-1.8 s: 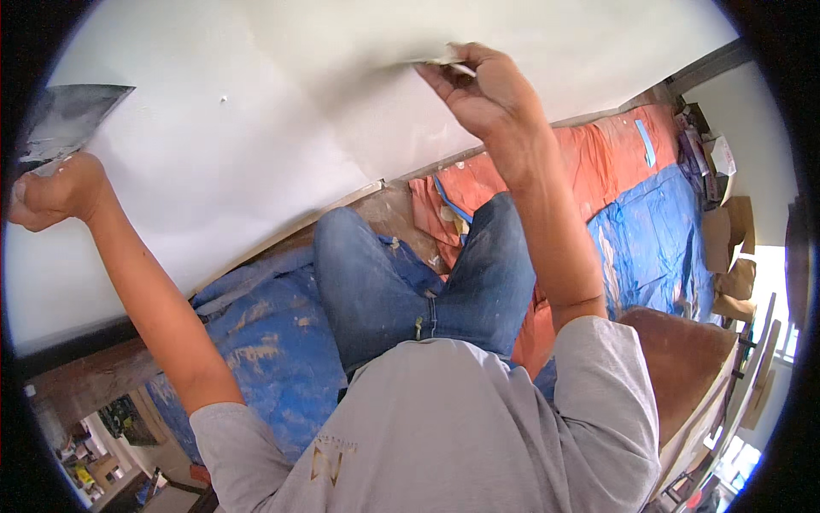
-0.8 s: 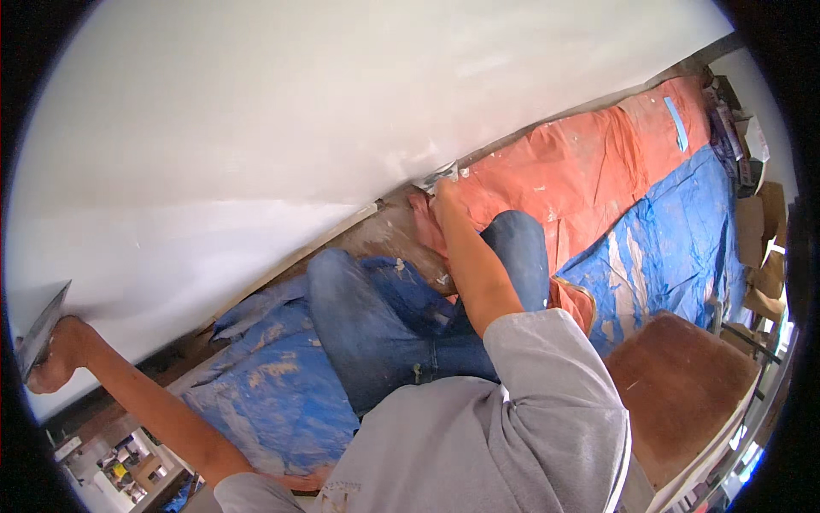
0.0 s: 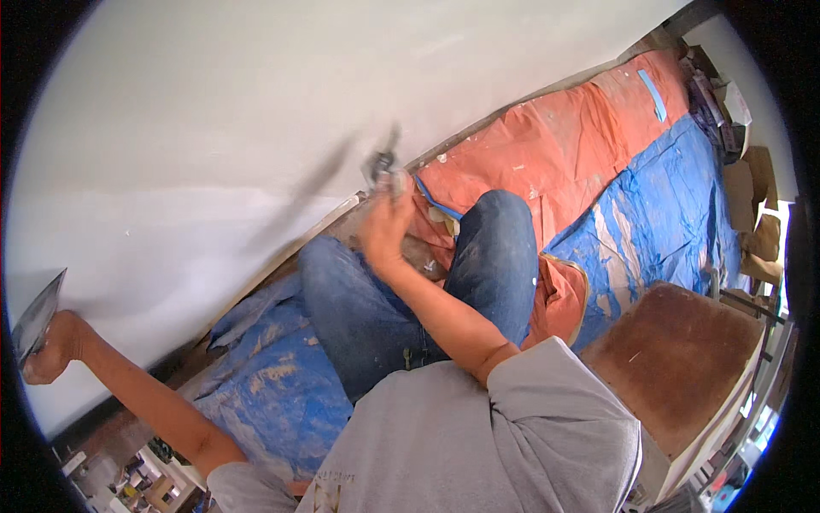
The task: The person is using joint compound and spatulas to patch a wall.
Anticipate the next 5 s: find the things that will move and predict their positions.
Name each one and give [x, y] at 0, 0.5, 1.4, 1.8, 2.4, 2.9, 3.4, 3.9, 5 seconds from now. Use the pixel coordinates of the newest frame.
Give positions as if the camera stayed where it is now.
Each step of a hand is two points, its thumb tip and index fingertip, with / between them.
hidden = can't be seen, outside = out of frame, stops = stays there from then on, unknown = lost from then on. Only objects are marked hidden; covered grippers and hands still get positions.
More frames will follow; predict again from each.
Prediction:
metal putty spatula: [37, 317] [40, 305] [36, 329] [38, 312] [38, 299] [40, 306] [42, 326] [39, 314] [41, 311]
metal putty spatula: [383, 164] [449, 158] [401, 173] [419, 173] [297, 154] [432, 171] [413, 143] [391, 167] [339, 174]
right hand: [383, 175]/[385, 160] [449, 157]/[449, 153] [401, 179]/[398, 170] [424, 167]/[424, 165] [295, 163]/[292, 166] [432, 172]/[435, 171] [420, 138]/[412, 140] [392, 179]/[392, 162] [336, 183]/[349, 177]

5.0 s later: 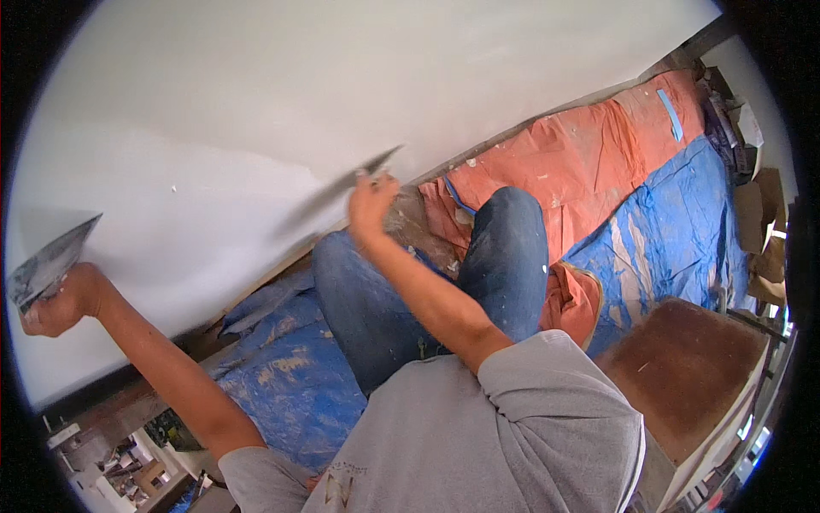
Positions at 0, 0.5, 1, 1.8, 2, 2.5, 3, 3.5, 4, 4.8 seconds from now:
metal putty spatula: [51, 264] [51, 246] [55, 239] [309, 258] [316, 258] [285, 254] [234, 296] [291, 307] stops
metal putty spatula: [377, 164] [407, 201] [382, 169] [332, 337] [360, 291] [359, 257] [494, 104] [549, 56] [554, 71] [333, 194]
left hand: [31, 285]/[34, 277] [31, 294]/[29, 272] [37, 294]/[29, 271] [293, 280]/[306, 263] [294, 278]/[302, 262] [248, 282]/[263, 262] [201, 324]/[208, 306] [258, 324]/[266, 308] [259, 325]/[268, 311] [266, 323]/[273, 312]
right hand: [374, 172]/[386, 168] [409, 200]/[408, 193] [373, 168]/[376, 161] [364, 344]/[323, 347] [398, 302]/[349, 303] [389, 289]/[340, 278] [499, 129]/[488, 114] [540, 74]/[551, 53] [552, 77]/[550, 66] [364, 221]/[335, 194]

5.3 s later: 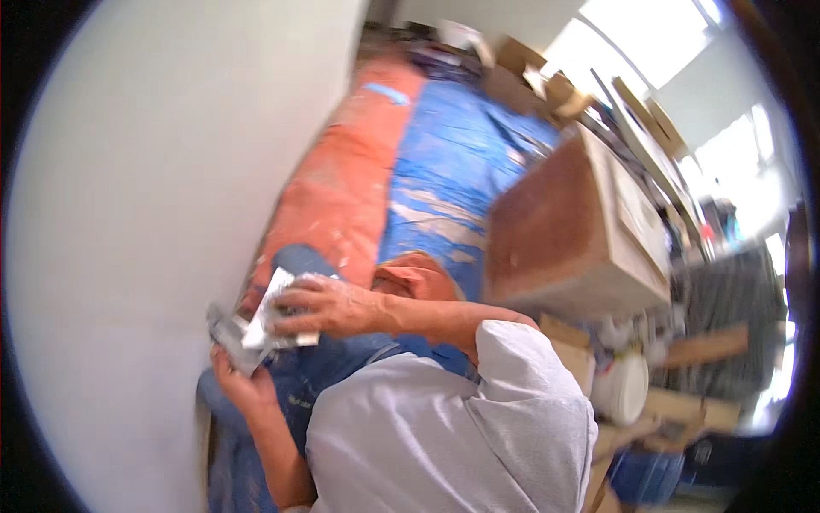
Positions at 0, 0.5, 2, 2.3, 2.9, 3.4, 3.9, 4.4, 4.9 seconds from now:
metal putty spatula: [232, 336] [261, 292] [255, 267] [239, 269] [240, 282] [209, 311] [193, 341] [241, 332] [245, 352]
metal putty spatula: [278, 312] [673, 210] hidden hidden hidden [244, 286] [231, 299] [462, 142] [259, 323]
left hand: [213, 350]/[222, 328] [253, 307]/[236, 288] [231, 272]/[236, 261] [217, 274]/[226, 257] [211, 282]/[223, 264] [196, 336]/[194, 321] [178, 371]/[174, 356] [214, 344]/[213, 329] [217, 350]/[222, 335]
right hand: [313, 327]/[281, 332] [675, 223]/[678, 213] [569, 169]/[558, 153] [531, 171]/[515, 152] [520, 216]/[490, 182] [276, 299]/[254, 280] [269, 301]/[240, 300] [484, 160]/[472, 135] [290, 321]/[263, 329]

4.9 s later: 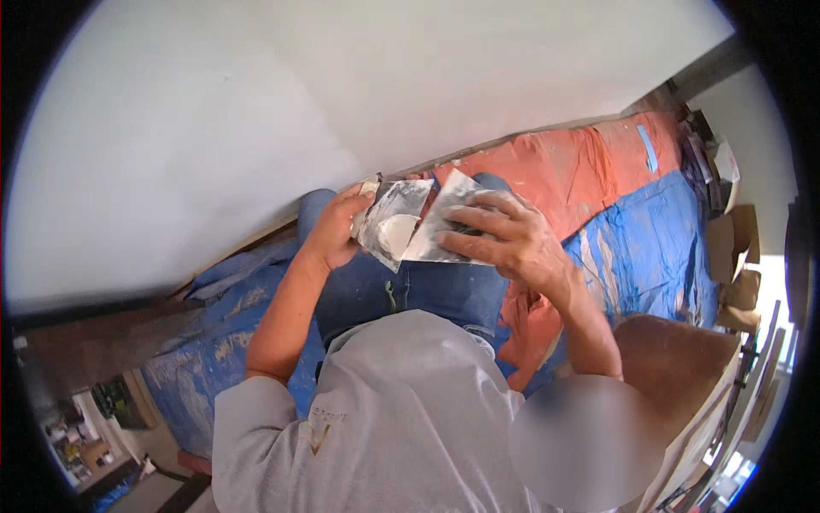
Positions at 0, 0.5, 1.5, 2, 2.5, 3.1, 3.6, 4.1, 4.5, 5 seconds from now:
metal putty spatula: [393, 221] [372, 228] [305, 172] [348, 208] [350, 220] [346, 189] [327, 176] [331, 194] [333, 190] [306, 209]
metal putty spatula: [451, 221] [404, 216] [392, 210] [388, 200] [406, 232] [422, 157] [401, 173] [453, 156] [372, 178] [420, 158]
left hand: [373, 195]/[388, 188] [348, 206]/[362, 197] [277, 179]/[287, 167] [321, 214]/[329, 202] [331, 205]/[346, 186] [308, 193]/[315, 174] [291, 192]/[298, 174] [290, 182]/[308, 160] [303, 158]/[322, 147] [272, 201]/[281, 186]
right hand: [475, 246]/[452, 230] [443, 234]/[409, 233] [424, 227]/[394, 212] [420, 228]/[387, 202] [416, 219]/[407, 221] [449, 160]/[425, 146] [418, 197]/[409, 169] [466, 182]/[451, 145] [427, 195]/[370, 199] [435, 179]/[403, 161]

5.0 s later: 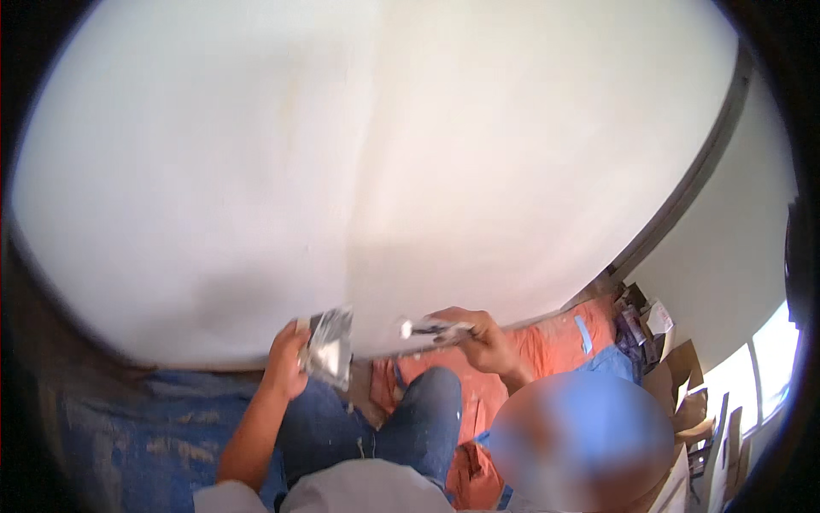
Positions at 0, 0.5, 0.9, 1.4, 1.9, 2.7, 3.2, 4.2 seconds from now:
metal putty spatula: [329, 346] [318, 357] [300, 357] [298, 366] stops
metal putty spatula: [433, 331] [572, 48] [531, 196] [491, 185] [488, 189] [500, 199] [377, 234] [467, 202]
left hand: [305, 331]/[316, 323] [298, 345]/[310, 334] [279, 346]/[289, 333] [280, 355]/[289, 344] [283, 353]/[291, 343] [280, 358]/[290, 349] stops
right hand: [438, 345]/[424, 330] [578, 69]/[577, 74] [543, 210]/[549, 194] [484, 196]/[495, 186] [478, 206]/[487, 191] [489, 210]/[502, 196] [390, 265]/[387, 231] [453, 225]/[474, 199]

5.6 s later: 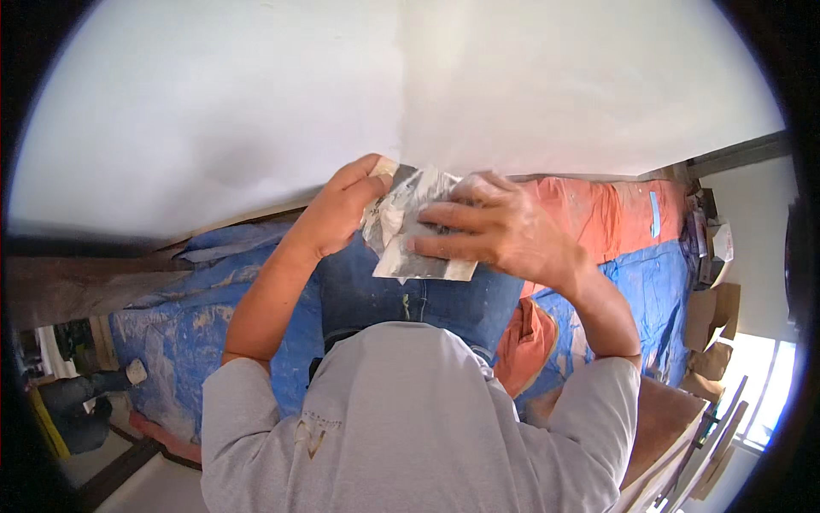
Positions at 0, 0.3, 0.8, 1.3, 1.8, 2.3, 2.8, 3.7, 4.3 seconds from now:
metal putty spatula: [387, 205] [367, 181] [336, 231] [334, 228] [332, 229] stops
metal putty spatula: [429, 237] [514, 199] [602, 98] [440, 125] [487, 70] [594, 129] [503, 131] [457, 123] [441, 138]
left hand: [387, 180]/[401, 177] [333, 174]/[339, 161] [309, 219]/[321, 203] [302, 220]/[314, 198] unknown
right hand: [473, 246]/[439, 233] [519, 213]/[508, 197] [587, 107]/[597, 97] [448, 147]/[453, 115] [477, 106]/[501, 74] [579, 134]/[585, 128] [498, 147]/[509, 130] [444, 147]/[448, 114] [445, 157]/[430, 130]

